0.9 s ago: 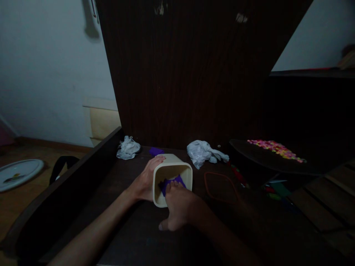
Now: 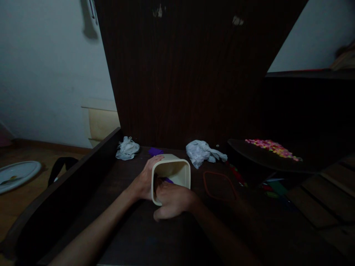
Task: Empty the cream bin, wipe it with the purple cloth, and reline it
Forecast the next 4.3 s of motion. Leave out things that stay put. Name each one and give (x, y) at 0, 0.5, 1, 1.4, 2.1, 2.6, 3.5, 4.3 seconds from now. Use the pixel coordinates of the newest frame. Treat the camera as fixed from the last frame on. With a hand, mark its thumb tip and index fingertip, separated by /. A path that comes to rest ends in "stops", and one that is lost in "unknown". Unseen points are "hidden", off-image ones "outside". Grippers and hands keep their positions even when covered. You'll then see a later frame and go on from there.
cream plastic bin: (170, 175) (169, 175) (168, 170) (175, 166) (172, 175) stops
purple cloth: (168, 181) (168, 194) (169, 186) (166, 183) (163, 187) (159, 185) (172, 184) hidden
left hand: (165, 199)/(162, 161) (165, 197)/(161, 157) (165, 191)/(158, 151) (164, 184)/(162, 158) (171, 193)/(165, 162) (170, 192)/(164, 161) (167, 201)/(165, 163) (166, 205)/(164, 166)
right hand: (154, 221)/(151, 190) (169, 228)/(163, 194) (172, 197)/(164, 190) (170, 192)/(162, 180) (160, 205)/(156, 194) (150, 219)/(154, 183) (163, 228)/(170, 185) (159, 224)/(161, 204)

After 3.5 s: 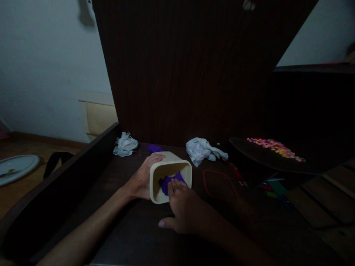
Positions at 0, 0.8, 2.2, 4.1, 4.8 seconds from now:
purple cloth: (170, 183) hidden (167, 175) (165, 173) (165, 193)
right hand: (160, 227)/(168, 183) (155, 223)/(159, 202) (160, 222)/(156, 183) (139, 223)/(147, 186) (166, 210)/(162, 197)

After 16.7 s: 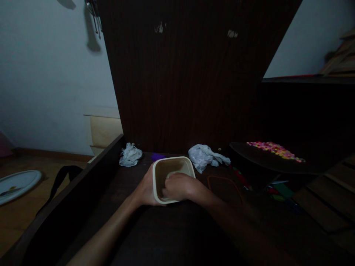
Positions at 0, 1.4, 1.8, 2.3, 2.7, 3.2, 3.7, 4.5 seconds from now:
cream plastic bin: (174, 180) (170, 180) (170, 179) (173, 180) (177, 177) (178, 176) (180, 175) (181, 176)
left hand: (169, 201)/(166, 164) (170, 218)/(173, 169) (170, 219)/(174, 170) (171, 204)/(169, 163) (175, 198)/(166, 159) (173, 204)/(164, 159) (173, 188)/(161, 164) (180, 191)/(168, 162)
right hand: (162, 192)/(169, 193) (155, 148)/(156, 147) (160, 150)/(161, 150) (182, 156)/(194, 162) (198, 168)/(196, 173) (187, 189)/(193, 173) (193, 181)/(192, 173) (184, 199)/(187, 171)

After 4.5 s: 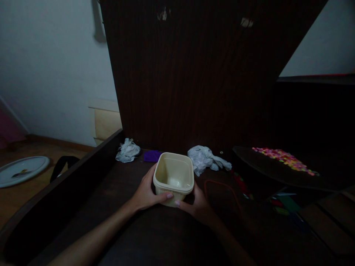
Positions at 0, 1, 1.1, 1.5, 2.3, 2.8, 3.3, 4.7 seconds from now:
white plastic bag: (128, 151) (129, 151) (130, 150) (118, 156) (142, 134) (163, 128) (173, 133) (169, 133)
left hand: (171, 194)/(163, 162) (125, 160)/(123, 163) (124, 152)/(122, 156) (116, 122)/(113, 128) (123, 111)/(117, 116) (131, 124)/(117, 112) (163, 128)/(156, 121) (142, 109)/(151, 118)
right hand: (176, 202)/(183, 172) (179, 210)/(185, 172) (183, 210)/(189, 170) (201, 197)/(198, 174) (156, 129)/(154, 130) (174, 111)/(177, 111) (177, 108)/(181, 112) (184, 126)/(188, 127)

